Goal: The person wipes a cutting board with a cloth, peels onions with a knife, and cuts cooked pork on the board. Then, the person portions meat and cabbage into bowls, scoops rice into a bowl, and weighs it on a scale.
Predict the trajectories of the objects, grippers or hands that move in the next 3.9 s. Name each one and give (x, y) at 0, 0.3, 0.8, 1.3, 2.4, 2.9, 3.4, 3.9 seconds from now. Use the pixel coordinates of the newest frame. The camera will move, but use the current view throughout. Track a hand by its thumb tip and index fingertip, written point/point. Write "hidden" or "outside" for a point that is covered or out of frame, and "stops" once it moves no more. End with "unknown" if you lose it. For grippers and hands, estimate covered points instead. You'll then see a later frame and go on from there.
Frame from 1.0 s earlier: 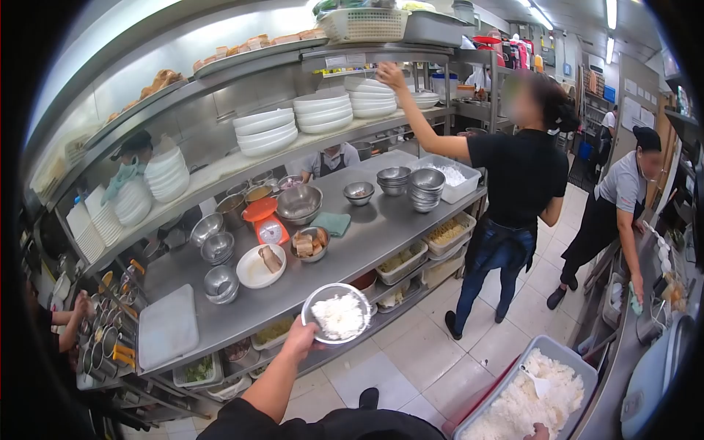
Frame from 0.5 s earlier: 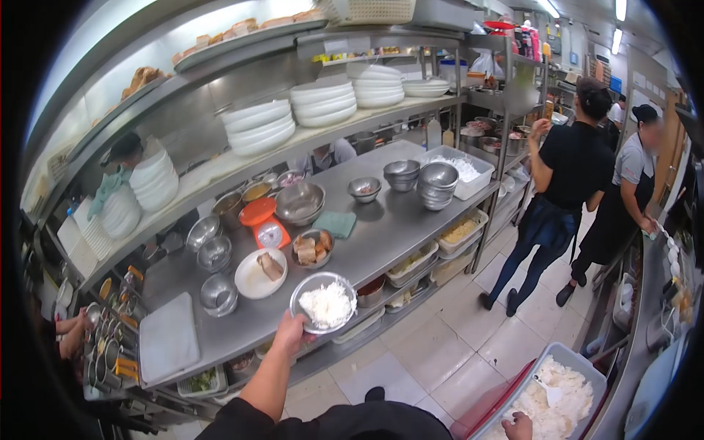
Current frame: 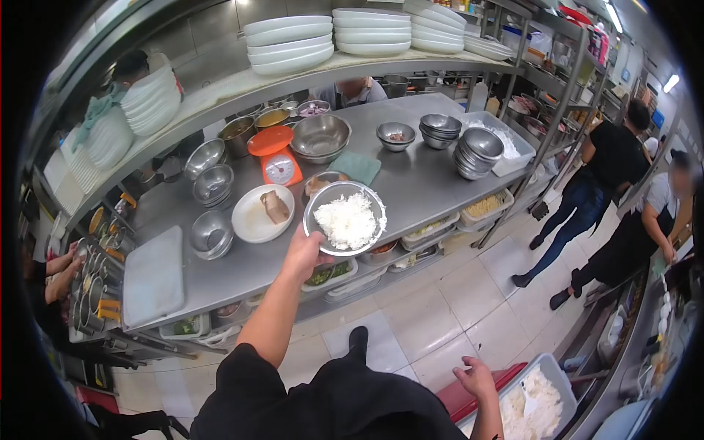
steel bowl of white rice: (344, 219) (327, 156) (270, 128) (277, 128) hidden hidden (362, 106) (362, 106)
small steel bowl of chopped meat: (395, 136) (395, 136) (395, 136) (395, 136) (406, 117) (403, 106) stops
left hand: (322, 236)/(321, 220) (306, 177)/(303, 169) (254, 142)/(258, 144) (255, 140)/(249, 146) (358, 112)/(355, 112) (403, 104)/(401, 104) (285, 25)/(279, 22) (232, 21)/(238, 9)
right hand: (454, 372)/(464, 361) (433, 325)/(442, 316) (421, 251)/(426, 245) (422, 185)/(419, 179) (401, 127)/(396, 129) (403, 147)/(400, 149) (396, 156)/(391, 160) (412, 160)/(408, 164)

